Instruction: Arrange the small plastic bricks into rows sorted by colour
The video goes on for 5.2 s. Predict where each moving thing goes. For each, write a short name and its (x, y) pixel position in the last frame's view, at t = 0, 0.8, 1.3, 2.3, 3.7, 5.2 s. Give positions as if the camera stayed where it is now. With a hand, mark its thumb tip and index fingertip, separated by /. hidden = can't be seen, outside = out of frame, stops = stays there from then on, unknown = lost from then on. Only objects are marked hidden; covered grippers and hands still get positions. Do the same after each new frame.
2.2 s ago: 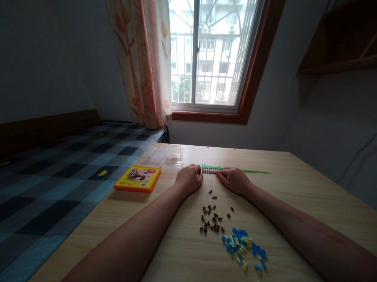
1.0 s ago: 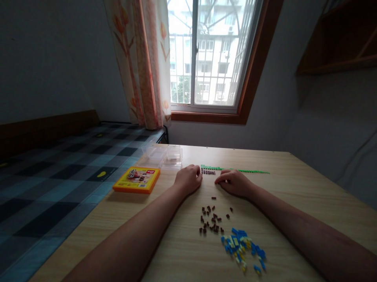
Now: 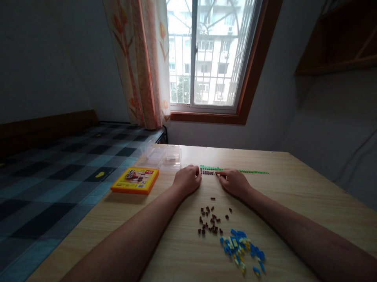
small brown brick: (213, 199) (213, 199) (213, 199) (213, 199) (213, 189) (218, 179)
right hand: (220, 176)/(214, 174) (222, 175)/(215, 172) (220, 176)/(214, 174) (214, 190)/(212, 188) (217, 189)/(213, 190) (220, 179)/(217, 180)

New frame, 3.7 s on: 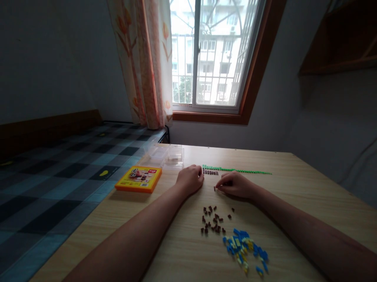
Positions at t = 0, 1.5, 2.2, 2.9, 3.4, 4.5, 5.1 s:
small brown brick: (215, 189) (220, 178) (221, 176) stops
right hand: (219, 188)/(216, 189) (222, 179)/(220, 180) (224, 176)/(220, 176) (222, 174)/(219, 174) (222, 174)/(219, 174) (221, 177)/(218, 178) (237, 212)/(230, 209)

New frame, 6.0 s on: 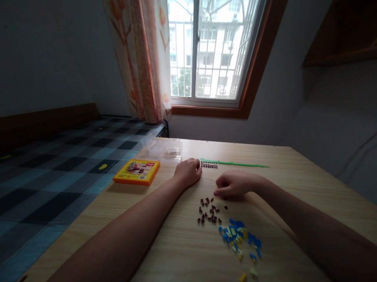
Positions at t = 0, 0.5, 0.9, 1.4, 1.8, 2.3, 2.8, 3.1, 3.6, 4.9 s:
small brown brick: (226, 207) (226, 207) (226, 207) (226, 207) (226, 207) (226, 207) (226, 207) (225, 207) (216, 186) hidden
small brown brick: (202, 201) (202, 201) (202, 201) (214, 182) stops
right hand: (215, 195)/(226, 196) (200, 192)/(218, 198) (201, 198)/(220, 199) (213, 182)/(216, 181) (214, 184)/(214, 183) (215, 190)/(216, 187) (225, 198)/(227, 185) (229, 209)/(229, 192) (217, 186)/(223, 180) (210, 192)/(219, 191)

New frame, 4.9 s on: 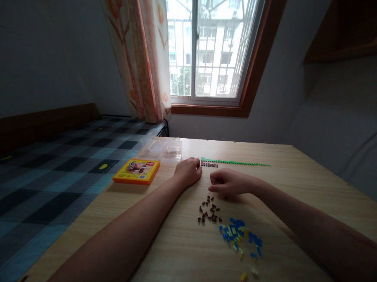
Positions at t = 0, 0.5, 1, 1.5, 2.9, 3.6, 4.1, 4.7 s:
small brown brick: (203, 219) (203, 221) (218, 194) (224, 185) (224, 182) (223, 181) (221, 172) (219, 166)
right hand: (210, 191)/(219, 190) (209, 224)/(203, 222) (221, 194)/(219, 197) (229, 184)/(226, 186) (229, 183)/(230, 187) (231, 178)/(224, 180) (230, 175)/(221, 174) (226, 169)/(219, 165)

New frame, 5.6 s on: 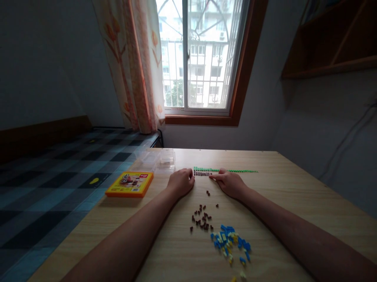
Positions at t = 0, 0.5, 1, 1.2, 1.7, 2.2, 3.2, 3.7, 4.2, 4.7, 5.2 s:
small brown brick: (207, 191) (207, 191) (207, 191) (207, 191) (207, 191) (209, 188) (215, 176) stops
right hand: (215, 179)/(210, 177) (219, 177)/(212, 173) (217, 177)/(212, 173) (216, 178)/(211, 174) (218, 178)/(211, 172) (219, 189)/(209, 189) (218, 177)/(215, 177) (218, 177)/(215, 178) (217, 176)/(213, 175) (217, 177)/(212, 175) (216, 186)/(210, 188)

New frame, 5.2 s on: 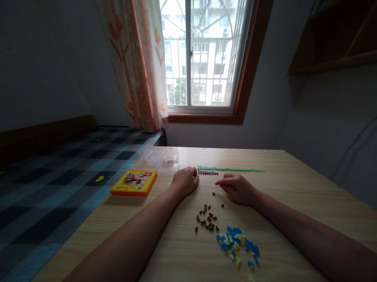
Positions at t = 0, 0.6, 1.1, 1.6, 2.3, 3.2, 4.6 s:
small brown brick: (223, 205) (223, 205) (223, 205) (223, 205) (223, 205) (215, 195) (212, 191)
small brown brick: (214, 193) (218, 192) (221, 176) stops
right hand: (221, 185)/(215, 187) (220, 192)/(219, 193) (225, 176)/(221, 176) (223, 176)/(220, 176) (223, 178)/(218, 178) (217, 197)/(216, 197) (221, 193)/(214, 193)

